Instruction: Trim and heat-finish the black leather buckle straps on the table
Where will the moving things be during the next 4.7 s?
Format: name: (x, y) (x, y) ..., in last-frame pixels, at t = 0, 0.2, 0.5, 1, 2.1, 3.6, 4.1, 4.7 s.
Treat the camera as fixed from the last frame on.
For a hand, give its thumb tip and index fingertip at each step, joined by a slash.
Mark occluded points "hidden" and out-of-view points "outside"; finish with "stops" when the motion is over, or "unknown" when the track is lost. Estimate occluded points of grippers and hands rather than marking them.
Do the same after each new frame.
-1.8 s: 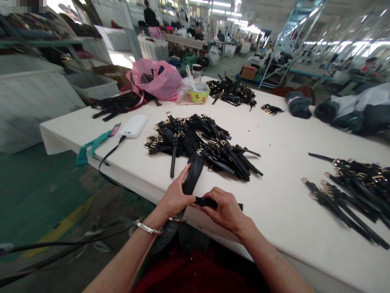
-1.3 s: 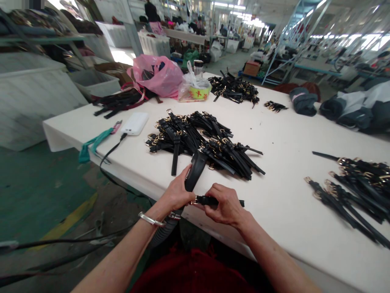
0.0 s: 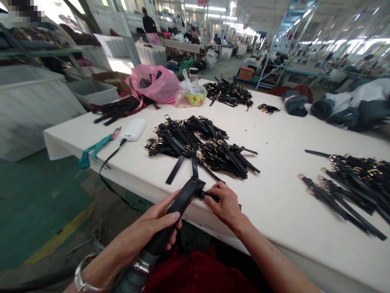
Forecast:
black electric trimmer with hose: (172, 218) (167, 223) (163, 225) (162, 230) (174, 231) (191, 219) (175, 226) (167, 228)
left hand: (180, 211)/(179, 191) (175, 219)/(177, 196) (171, 228)/(173, 201) (159, 241)/(164, 211) (172, 244)/(173, 214) (197, 224)/(191, 198) (180, 229)/(178, 203) (174, 225)/(174, 202)
right hand: (208, 197)/(205, 196) (209, 194)/(207, 197) (211, 190)/(207, 186) (211, 181)/(199, 181) (212, 197)/(207, 196) (214, 202)/(212, 201) (215, 203)/(213, 201) (214, 202)/(215, 198)

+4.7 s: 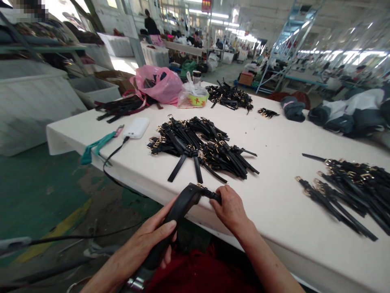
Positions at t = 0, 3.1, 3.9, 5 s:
black electric trimmer with hose: (171, 222) (133, 223) (154, 225) (178, 212)
black leather strap with gold buckle: hidden (221, 186) (215, 195) (218, 196)
left hand: (178, 219)/(176, 198) (123, 242)/(129, 210) (151, 237)/(154, 208) (186, 212)/(179, 191)
right hand: (214, 200)/(216, 196) (225, 190)/(213, 191) (211, 197)/(207, 190) (209, 196)/(210, 192)

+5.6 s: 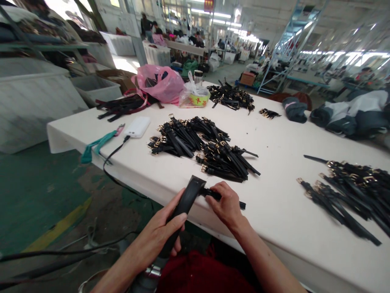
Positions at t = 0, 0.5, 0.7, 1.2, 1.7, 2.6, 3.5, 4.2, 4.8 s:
black electric trimmer with hose: (180, 214) (176, 218) (172, 223) (171, 230) (172, 225) stops
left hand: (188, 212)/(181, 192) (182, 221)/(177, 197) (178, 229)/(174, 203) (176, 236)/(174, 208) (179, 225)/(177, 202) stops
right hand: (210, 197)/(210, 192) (210, 195)/(209, 190) (211, 196)/(210, 192) (206, 202)/(207, 202) (205, 201)/(209, 196) stops

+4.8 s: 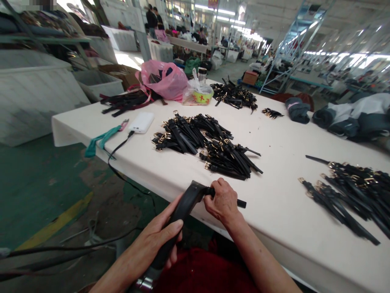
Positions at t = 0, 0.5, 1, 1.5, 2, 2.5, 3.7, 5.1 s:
black electric trimmer with hose: (177, 218) (177, 220) (177, 221) (176, 218) (173, 220) (174, 226) (177, 224) (183, 206)
left hand: (185, 218)/(180, 197) (185, 220)/(180, 198) (184, 221)/(180, 199) (186, 217)/(180, 195) (182, 215)/(177, 195) (184, 222)/(180, 199) (192, 215)/(184, 193) (197, 197)/(192, 178)
right hand: (211, 195)/(212, 193) (211, 196)/(210, 192) (219, 197)/(219, 193) (209, 195)/(210, 197) (212, 190)/(212, 192) (210, 187)/(210, 190) (213, 184)/(213, 189) (214, 175)/(213, 179)

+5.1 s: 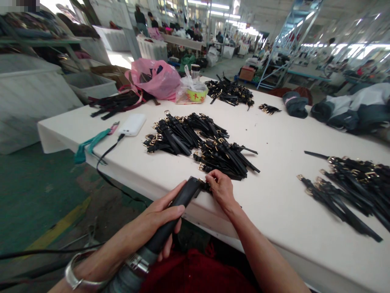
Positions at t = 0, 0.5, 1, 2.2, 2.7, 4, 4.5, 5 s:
black electric trimmer with hose: (173, 214) (174, 213) (181, 210) (181, 222) (194, 218) (195, 214) (193, 202) (174, 213)
left hand: (187, 205)/(183, 183) (189, 203)/(184, 181) (196, 201)/(188, 179) (193, 220)/(184, 192) (202, 221)/(195, 192) (204, 215)/(200, 188) (203, 199)/(196, 176) (188, 205)/(183, 184)
right hand: (208, 177)/(207, 181) (208, 177)/(207, 181) (210, 175)/(208, 178) (211, 184)/(210, 189) (212, 183)/(211, 188) (217, 197)/(218, 176) (219, 199)/(218, 177) (211, 191)/(210, 186)

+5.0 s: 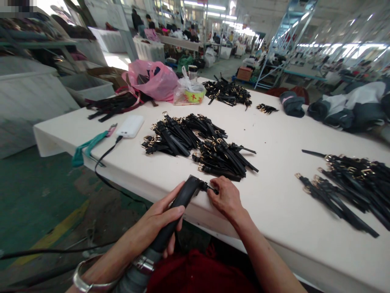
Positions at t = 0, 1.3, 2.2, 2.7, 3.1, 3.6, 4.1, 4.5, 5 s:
black electric trimmer with hose: (173, 214) (171, 216) (184, 196) (171, 198) (177, 208) (178, 207) (191, 210) (191, 202) (189, 208)
left hand: (188, 205)/(182, 185) (181, 212)/(177, 189) (198, 191)/(192, 173) (185, 190)/(177, 173) (189, 203)/(182, 183) (187, 203)/(181, 182) (201, 213)/(194, 188) (202, 198)/(193, 176) (199, 207)/(190, 183)
right hand: (210, 192)/(209, 186) (203, 177)/(202, 181) (212, 173)/(207, 174) (208, 192)/(208, 186) (208, 192)/(207, 187) (215, 199)/(215, 195) stops

